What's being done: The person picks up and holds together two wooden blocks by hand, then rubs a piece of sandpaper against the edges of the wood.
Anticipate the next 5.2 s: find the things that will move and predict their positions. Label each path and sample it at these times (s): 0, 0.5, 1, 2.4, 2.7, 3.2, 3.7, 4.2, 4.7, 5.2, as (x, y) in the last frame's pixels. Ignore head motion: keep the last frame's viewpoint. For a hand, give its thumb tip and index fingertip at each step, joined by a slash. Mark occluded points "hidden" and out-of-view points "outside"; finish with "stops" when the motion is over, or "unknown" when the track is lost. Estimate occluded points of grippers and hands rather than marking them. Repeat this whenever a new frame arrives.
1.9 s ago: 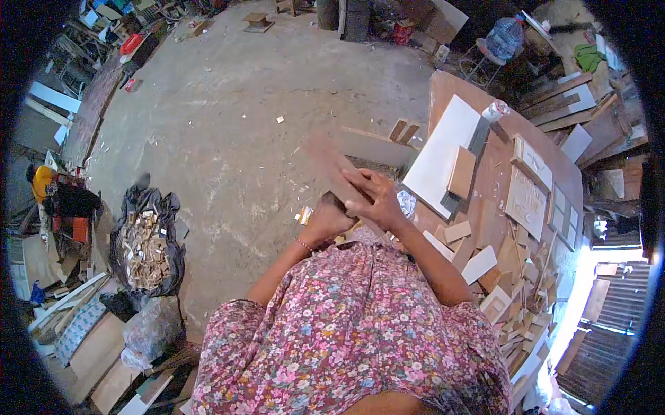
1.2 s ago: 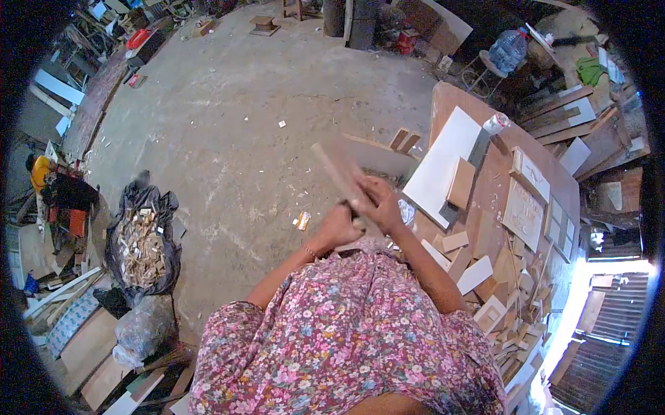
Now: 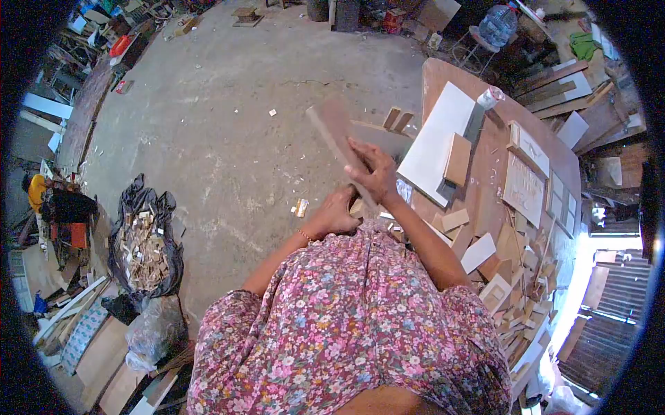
long sanding board with reddish sandpaper: (344, 153) (331, 163) (341, 152) (323, 159) (335, 148) (327, 158) (341, 148) (341, 139) (336, 153) (325, 165)
right hand: (347, 171)/(355, 143) (337, 185)/(342, 151) (343, 173)/(350, 143) (331, 179)/(336, 146) (337, 164)/(344, 137) (332, 171)/(339, 142) (338, 163)/(345, 139) (337, 159)/(347, 133) (339, 168)/(346, 140) (330, 182)/(335, 150)

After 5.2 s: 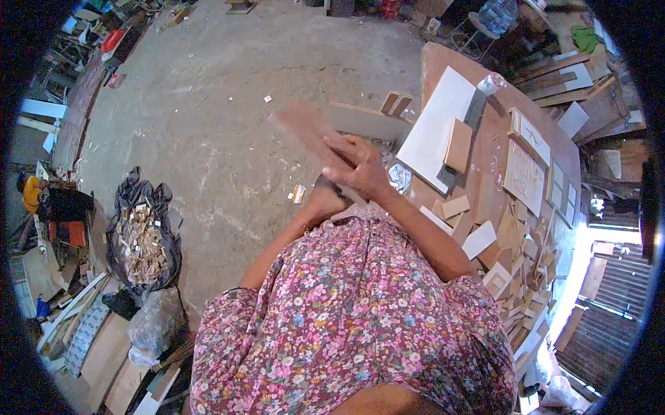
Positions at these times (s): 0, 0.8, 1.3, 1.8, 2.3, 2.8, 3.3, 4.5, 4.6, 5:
long sanding board with reddish sandpaper: (322, 151) (319, 157) (337, 149) (344, 140) (334, 151) (325, 162) (330, 146) (331, 143) (347, 133) (344, 134)
left hand: (358, 195)/(353, 170) (353, 189)/(348, 169) (353, 196)/(349, 176) (350, 197)/(349, 172) (352, 199)/(349, 179) (354, 203)/(353, 181) (358, 206)/(357, 188) (357, 205)/(356, 186) (356, 203)/(356, 181) (355, 202)/(354, 181)
right hand: (328, 170)/(333, 136) (329, 176)/(332, 144) (341, 169)/(344, 141) (346, 159)/(350, 134) (340, 174)/(344, 144) (335, 182)/(341, 151) (336, 165)/(342, 138) (336, 163)/(342, 135) (343, 152)/(351, 128) (340, 152)/(346, 127)

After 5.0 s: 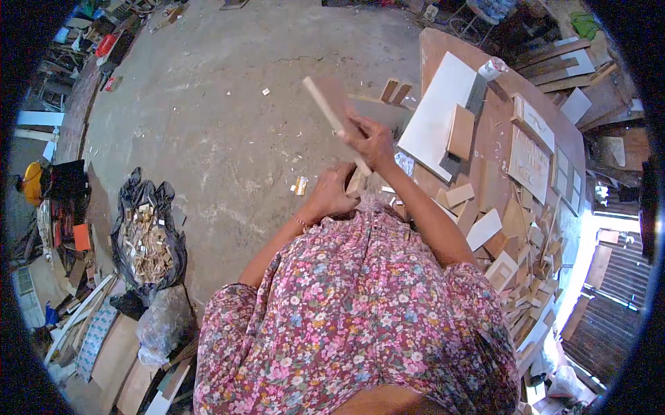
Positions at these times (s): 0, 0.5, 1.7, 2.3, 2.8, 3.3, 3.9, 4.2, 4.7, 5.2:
long sanding board with reddish sandpaper: (342, 123) (341, 126) (357, 122) (382, 119) (391, 118) (350, 93) (373, 72) (361, 85) (334, 121) (364, 128)
pair of small light wooden blocks: (356, 182) (355, 181) (361, 177) (355, 164) (361, 184) (340, 147) (341, 138) (340, 142) (317, 137) (331, 132)
left hand: (356, 193)/(354, 171) (354, 193)/(351, 174) (361, 186)/(359, 163) (359, 177)/(362, 151) (366, 174)/(368, 170) (340, 128)/(352, 134) (334, 115)/(353, 131) (334, 118)/(353, 131) (317, 109)/(333, 113) (330, 111)/(327, 108)
right hand: (339, 143)/(344, 117) (338, 143)/(345, 119) (353, 139)/(361, 116) (385, 126)/(383, 116) (398, 129)/(386, 119) (348, 125)/(359, 91) (372, 85)/(378, 60) (342, 119)/(373, 72) (337, 154)/(349, 108) (366, 138)/(369, 107)

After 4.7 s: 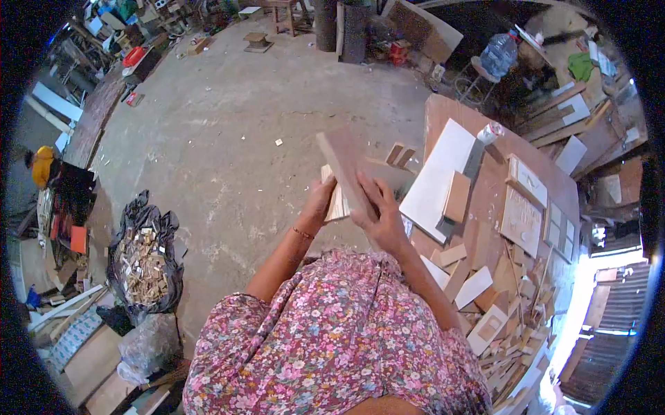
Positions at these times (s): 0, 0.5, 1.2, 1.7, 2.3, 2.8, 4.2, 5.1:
long sanding board with reddish sandpaper: (352, 182) (376, 189) (389, 150) (385, 148) (381, 151) (389, 148) (356, 180) (344, 184)
pair of small light wooden blocks: (335, 194) (348, 191) (369, 191) (366, 194) (377, 207) (395, 226) (341, 193) (335, 204)
left hand: (339, 170)/(350, 174) (350, 173)/(347, 170) (353, 169)/(358, 168) (372, 191)/(357, 170) (375, 217)/(363, 192) (379, 236)/(391, 225) (346, 179)/(354, 183) (340, 182)/(350, 190)
right hand: (353, 209)/(365, 172) (377, 197)/(381, 172) (400, 166)/(389, 152) (400, 165)/(385, 151) (402, 177)/(388, 160) (406, 173)/(387, 157) (359, 203)/(372, 167) (355, 213)/(360, 176)

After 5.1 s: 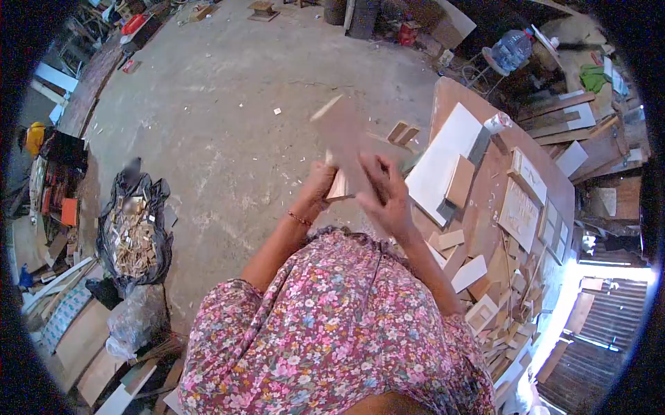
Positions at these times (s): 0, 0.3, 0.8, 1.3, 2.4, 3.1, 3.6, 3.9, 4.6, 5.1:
long sanding board with reddish sandpaper: (350, 158) (382, 134) (367, 149) (368, 162) (402, 147) (381, 160) (392, 150) (370, 159) (401, 145) (384, 147)
pair of small light wooden blocks: (338, 178) (364, 183) (354, 179) (345, 189) (379, 195) (359, 189) (372, 191) (355, 190) (374, 195) (369, 189)
left hand: (345, 155)/(354, 164) (363, 164)/(369, 171) (354, 162)/(361, 171) (361, 163)/(368, 172) (384, 178)/(389, 191) (372, 163)/(376, 171) (379, 175)/(381, 183) (368, 161)/(376, 169) (384, 184)/(382, 191) (380, 188)/(379, 180)
right hand: (360, 190)/(369, 151) (378, 165)/(389, 134) (371, 177)/(380, 148) (372, 195)/(386, 164) (397, 170)/(416, 146) (380, 192)/(393, 162) (388, 184)/(400, 156) (378, 191)/(394, 162) (388, 171)/(402, 144) (386, 175)/(398, 147)

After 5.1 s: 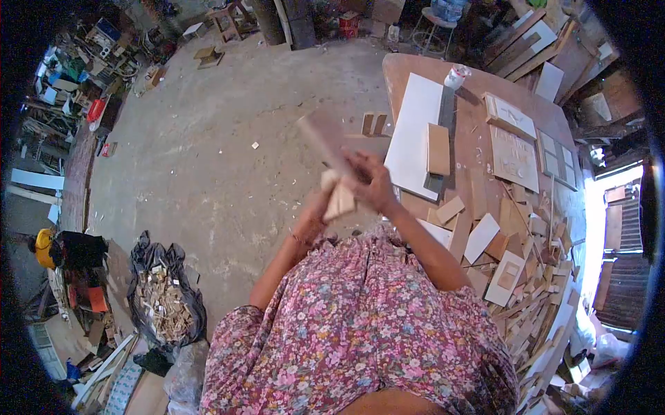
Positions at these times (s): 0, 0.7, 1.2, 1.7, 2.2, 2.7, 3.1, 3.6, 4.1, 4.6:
long sanding board with reddish sandpaper: (335, 153) (344, 142) (348, 141) (357, 154) (362, 157) (363, 143) (323, 174) (337, 167) (333, 170) (331, 177)
pair of small light wooden blocks: (338, 196) (341, 194) (344, 199) (333, 168) (343, 182) (342, 188) (334, 202) (342, 204) stops
left hand: (345, 192)/(345, 183) (338, 179)/(346, 177) (343, 186)/(350, 195) (323, 165)/(319, 162) (351, 224)/(343, 151) (344, 204)/(338, 167) (340, 214)/(335, 185) (349, 218)/(335, 188) (347, 217)/(336, 195) (349, 215)/(339, 195)
right hand: (346, 178)/(349, 147) (348, 166)/(350, 139) (354, 158)/(357, 135) (384, 152)/(353, 146) (386, 149)/(353, 144) (365, 150)/(358, 141) (332, 204)/(329, 167) (339, 193)/(345, 160) (339, 197)/(341, 167) (342, 202)/(343, 169)

